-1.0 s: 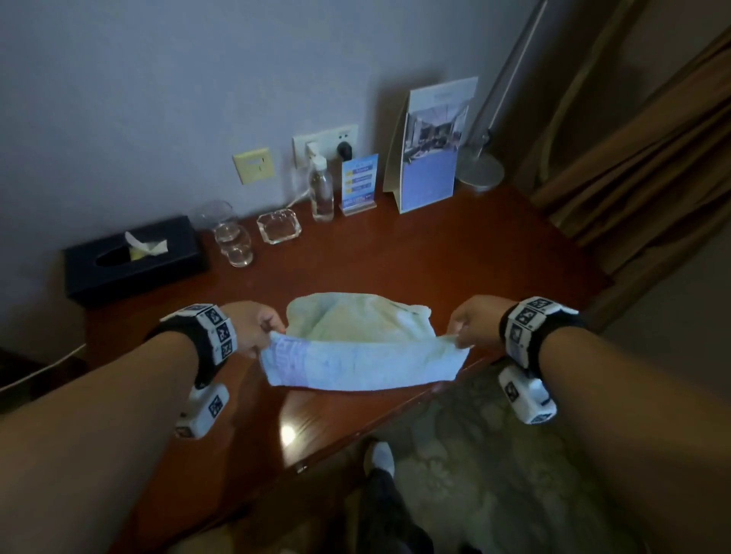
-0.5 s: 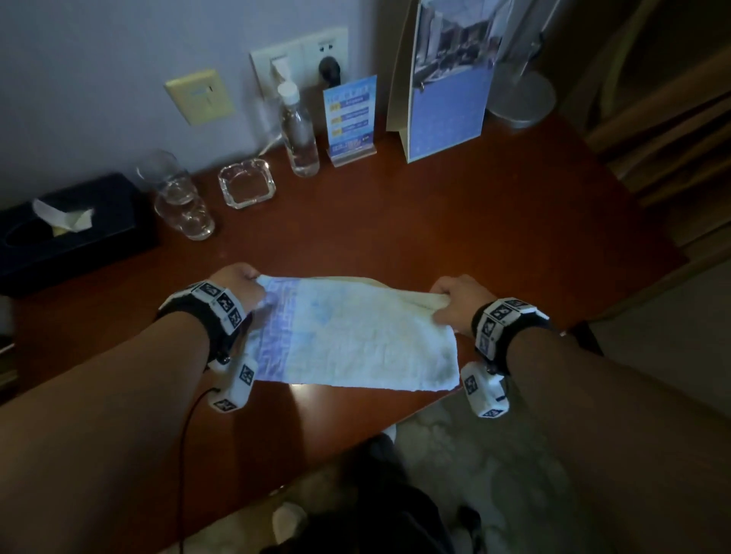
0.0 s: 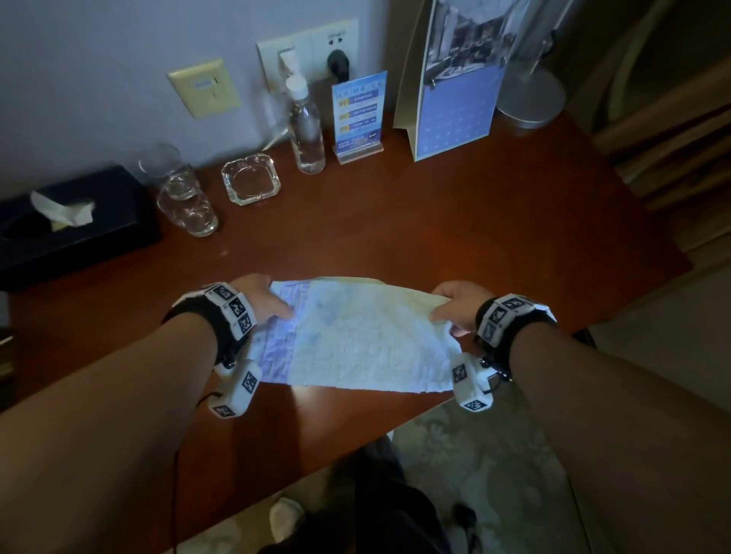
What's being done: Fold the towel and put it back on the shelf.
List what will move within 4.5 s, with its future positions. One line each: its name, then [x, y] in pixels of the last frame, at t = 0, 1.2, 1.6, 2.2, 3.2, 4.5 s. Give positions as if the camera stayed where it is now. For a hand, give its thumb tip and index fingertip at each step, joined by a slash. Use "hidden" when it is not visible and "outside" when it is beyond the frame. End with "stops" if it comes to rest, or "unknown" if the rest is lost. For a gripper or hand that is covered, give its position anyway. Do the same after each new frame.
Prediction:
white towel with purple stripe: [356, 336] [363, 329] [335, 318] [291, 251] [299, 328] [290, 321]
left hand: [296, 320]/[275, 302] [280, 341]/[274, 311] [253, 304]/[241, 275] [137, 187]/[151, 149] [223, 323]/[205, 316] [203, 330]/[184, 337]
right hand: [432, 319]/[428, 308] [455, 295]/[461, 298] unknown

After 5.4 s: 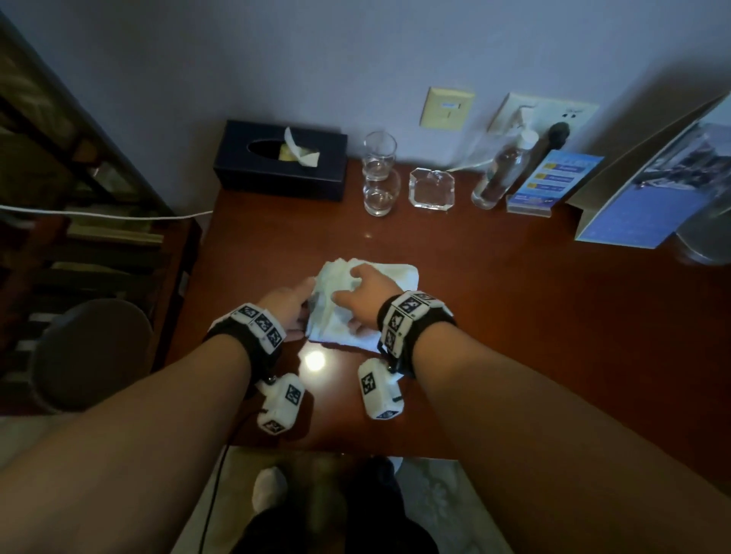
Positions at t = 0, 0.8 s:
white towel with purple stripe: [356, 302] [243, 279]
left hand: [318, 278]/[319, 303] [207, 289]/[199, 288]
right hand: [338, 293]/[352, 276] [262, 268]/[279, 276]

